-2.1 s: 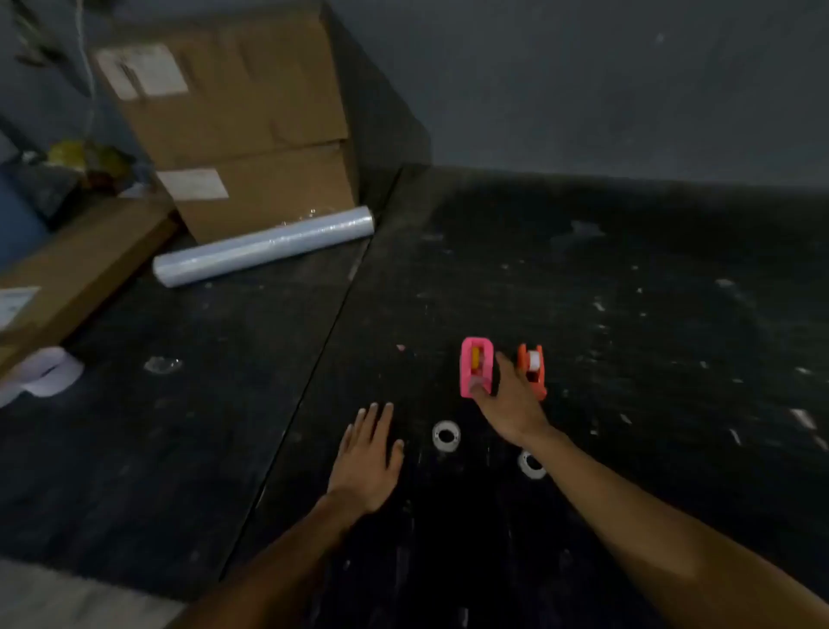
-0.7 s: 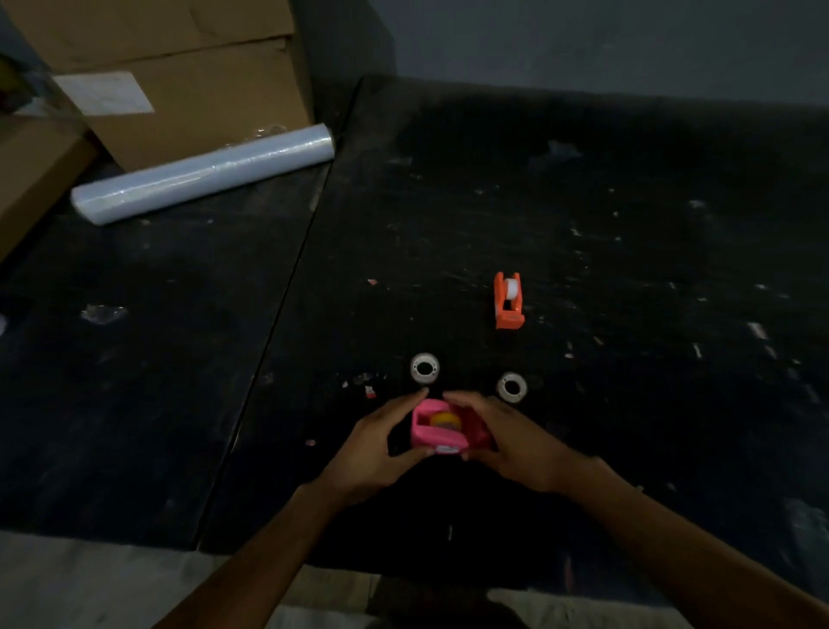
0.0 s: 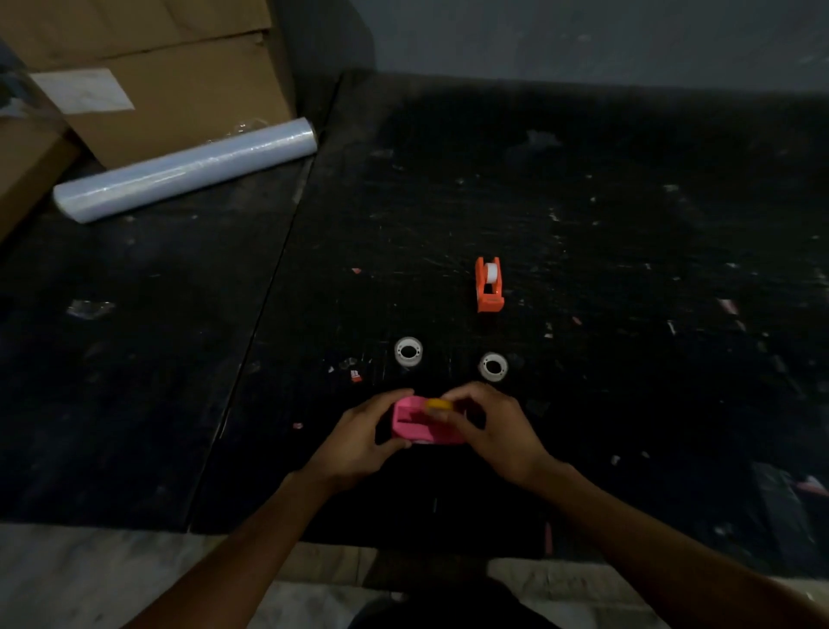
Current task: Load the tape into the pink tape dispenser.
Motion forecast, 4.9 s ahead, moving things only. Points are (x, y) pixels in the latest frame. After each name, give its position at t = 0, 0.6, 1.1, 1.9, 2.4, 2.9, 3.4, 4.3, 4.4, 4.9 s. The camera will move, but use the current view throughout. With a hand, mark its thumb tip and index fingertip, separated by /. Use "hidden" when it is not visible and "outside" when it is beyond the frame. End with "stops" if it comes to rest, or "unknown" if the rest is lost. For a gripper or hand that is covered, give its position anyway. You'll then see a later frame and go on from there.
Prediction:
yellow tape roll: (438, 406) (453, 401) (518, 416) (511, 424) stops
clear tape roll: (408, 351) (408, 351) (408, 351) (403, 348) (401, 358) (435, 359) (442, 369) (416, 410) stops
small clear plastic spindle: hidden (448, 400) (420, 382) (347, 372) (353, 373) (422, 360) (436, 372) hidden hidden hidden
left hand: (410, 442)/(415, 386) (457, 415)/(460, 390) (420, 390)/(425, 367) (345, 377)/(345, 359) (352, 376)/(352, 358) (420, 368)/(418, 347) (428, 381)/(439, 365) (402, 430)/(404, 389) (402, 430)/(405, 390) (400, 437)/(407, 399)
right hand: (436, 412)/(439, 404) (463, 395)/(456, 400) (496, 427)/(505, 415) (384, 349)/(402, 325) (400, 366)/(388, 343) (438, 373)/(432, 337) (442, 361)/(434, 340) (413, 415)/(409, 402) (414, 416)/(409, 402) (423, 408)/(417, 402)

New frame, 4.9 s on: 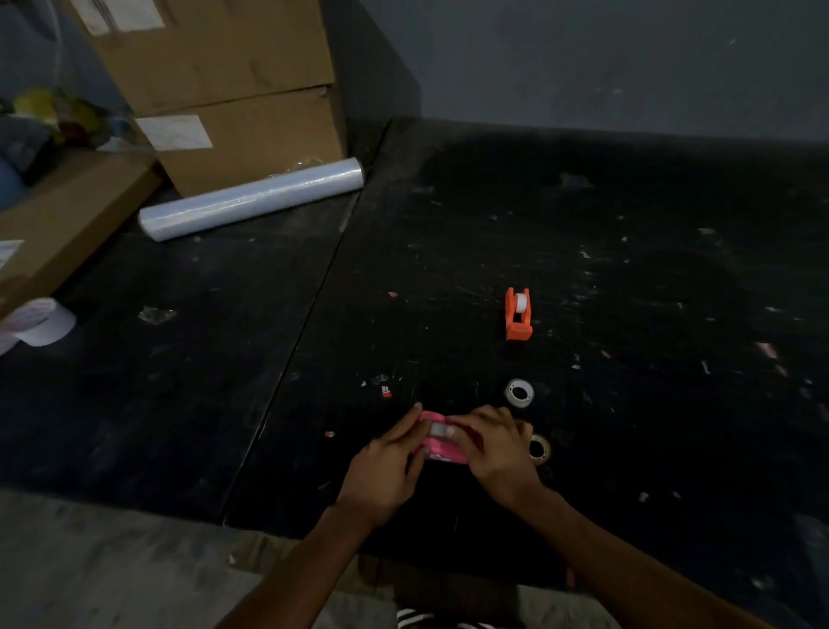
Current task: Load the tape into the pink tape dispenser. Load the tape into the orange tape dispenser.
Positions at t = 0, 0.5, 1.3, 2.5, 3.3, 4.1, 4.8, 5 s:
pink tape dispenser: (443, 440) (443, 438) (448, 438) (463, 347) (458, 309) stops
orange tape dispenser body: (519, 315) (519, 315) (519, 315) (519, 315) (519, 315) (509, 333) (498, 419) (499, 420)
orange dispenser side half: (510, 314) (510, 314) (510, 314) (510, 314) (510, 314) (497, 330) (483, 408) (485, 409)
clear tape roll: (440, 431) (440, 431) (444, 432) (472, 339) (459, 298) stops
white tape roll: (521, 302) (521, 302) (521, 302) (521, 302) (521, 302) (517, 329) (498, 400) (498, 401)
left hand: (425, 451)/(434, 416) (425, 452)/(432, 416) (429, 461)/(429, 410) (403, 385)/(400, 356) (402, 387)/(398, 354) (403, 388)/(399, 359) (492, 405)/(486, 374) (492, 412)/(486, 376)
right hand: (449, 424)/(443, 419) (453, 426)/(451, 429) (484, 431)/(485, 427) (454, 355)/(469, 327) (460, 295)/(484, 281) (489, 347)/(510, 335) (504, 411)/(504, 378) (504, 416)/(501, 375)

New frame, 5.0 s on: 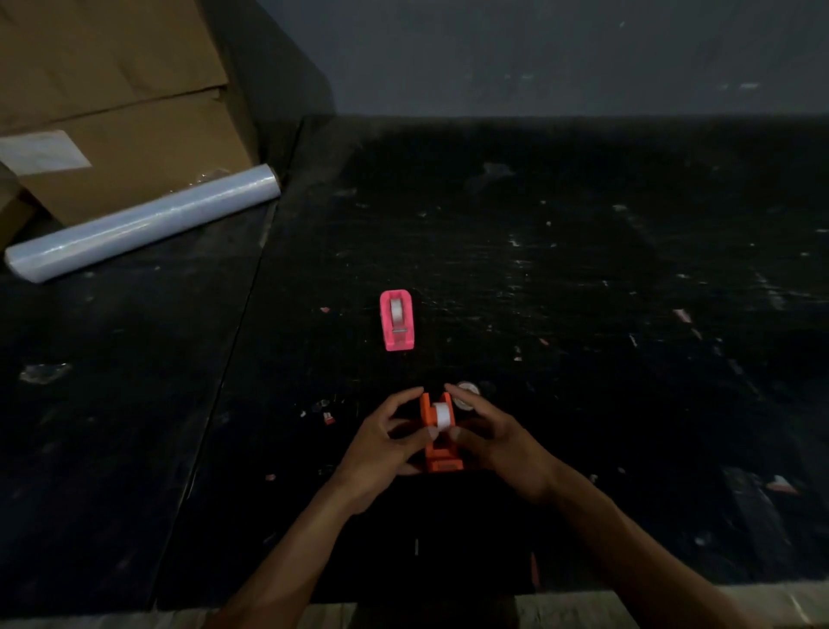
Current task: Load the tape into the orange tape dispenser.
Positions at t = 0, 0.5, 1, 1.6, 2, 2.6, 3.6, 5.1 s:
orange tape dispenser body: (446, 434) (464, 424) (473, 433) (463, 452) (514, 413) (545, 414) (493, 429) (474, 444)
orange dispenser side half: (427, 429) (391, 432) (352, 450) (352, 456) (352, 456) (352, 456) (352, 456) (358, 451)
clear tape roll: (466, 393) (466, 393) (466, 393) (466, 393) (466, 393) (466, 393) (472, 407) (471, 421)
white tape roll: (442, 415) (460, 406) (466, 413) (451, 434) (414, 452) hidden hidden (415, 458)
left hand: (437, 427)/(428, 389) (402, 430)/(392, 392) (369, 447)/(353, 404) (450, 435)/(449, 413) (417, 455)/(425, 427) (466, 420)/(447, 370) (478, 425)/(487, 368) (368, 447)/(369, 408)
right hand: (450, 428)/(443, 385) (466, 415)/(460, 377) (474, 426)/(467, 384) (465, 446)/(456, 401) (515, 412)/(523, 371) (552, 413)/(562, 375) (495, 423)/(494, 375) (474, 435)/(474, 390)

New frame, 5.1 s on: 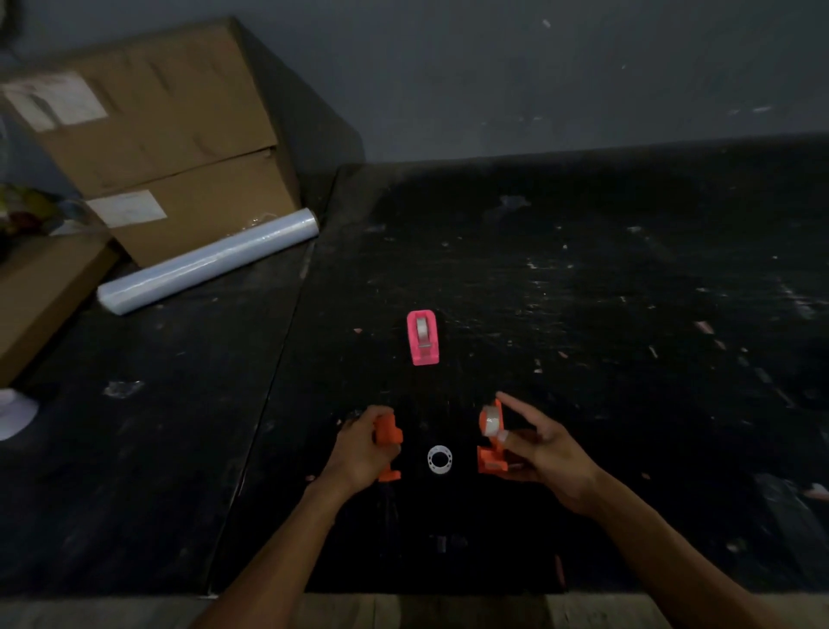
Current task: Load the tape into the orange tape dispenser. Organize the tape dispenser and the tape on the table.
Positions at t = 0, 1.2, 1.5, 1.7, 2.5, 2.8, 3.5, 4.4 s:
orange tape dispenser body: (494, 441) (473, 441) (477, 450) (475, 448) (468, 440) (468, 436) (482, 396) (470, 325)
orange dispenser side half: (387, 446) (451, 439) (456, 448) (454, 446) (450, 435) (450, 431) (471, 393) (461, 319)
clear tape roll: (490, 420) (470, 420) (473, 430) (470, 427) (465, 418) (465, 416) (489, 382) (471, 316)
left hand: (397, 447)/(397, 413) (464, 441)/(460, 393) (469, 447)/(466, 403) (467, 445)/(464, 402) (463, 437)/(454, 396) (463, 434)/(455, 396) (399, 383)/(393, 358) (400, 395)/(392, 371)
right hand: (493, 432)/(492, 392) (474, 435)/(469, 389) (476, 444)/(473, 400) (473, 441)/(470, 397) (469, 433)/(462, 389) (467, 426)/(461, 390) (463, 399)/(485, 365) (453, 328)/(481, 301)

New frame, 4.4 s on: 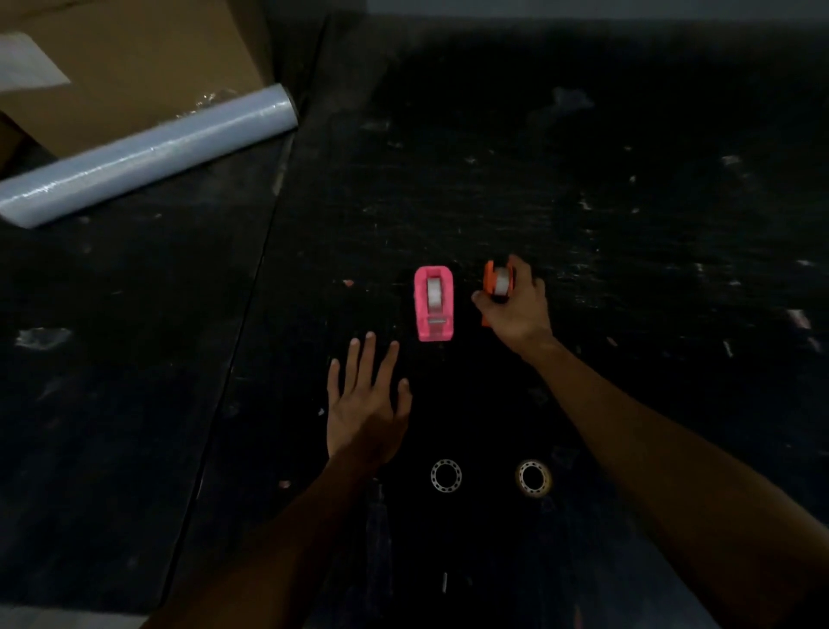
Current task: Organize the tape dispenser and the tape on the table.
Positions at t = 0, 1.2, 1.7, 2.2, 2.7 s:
yellow tape roll: (534, 477) (528, 470) (403, 380) (349, 315) (351, 310)
white tape roll: (446, 476) (449, 476) (340, 376) (314, 314) (318, 312)
left hand: (400, 382)/(391, 346) (446, 493)/(446, 459) (342, 395)/(338, 362) (315, 325)/(310, 299) (314, 344)/(300, 310)
right hand: (475, 295)/(516, 257) (523, 495)/(531, 451) (403, 401)/(399, 365) (349, 323)/(347, 299) (352, 336)/(357, 304)

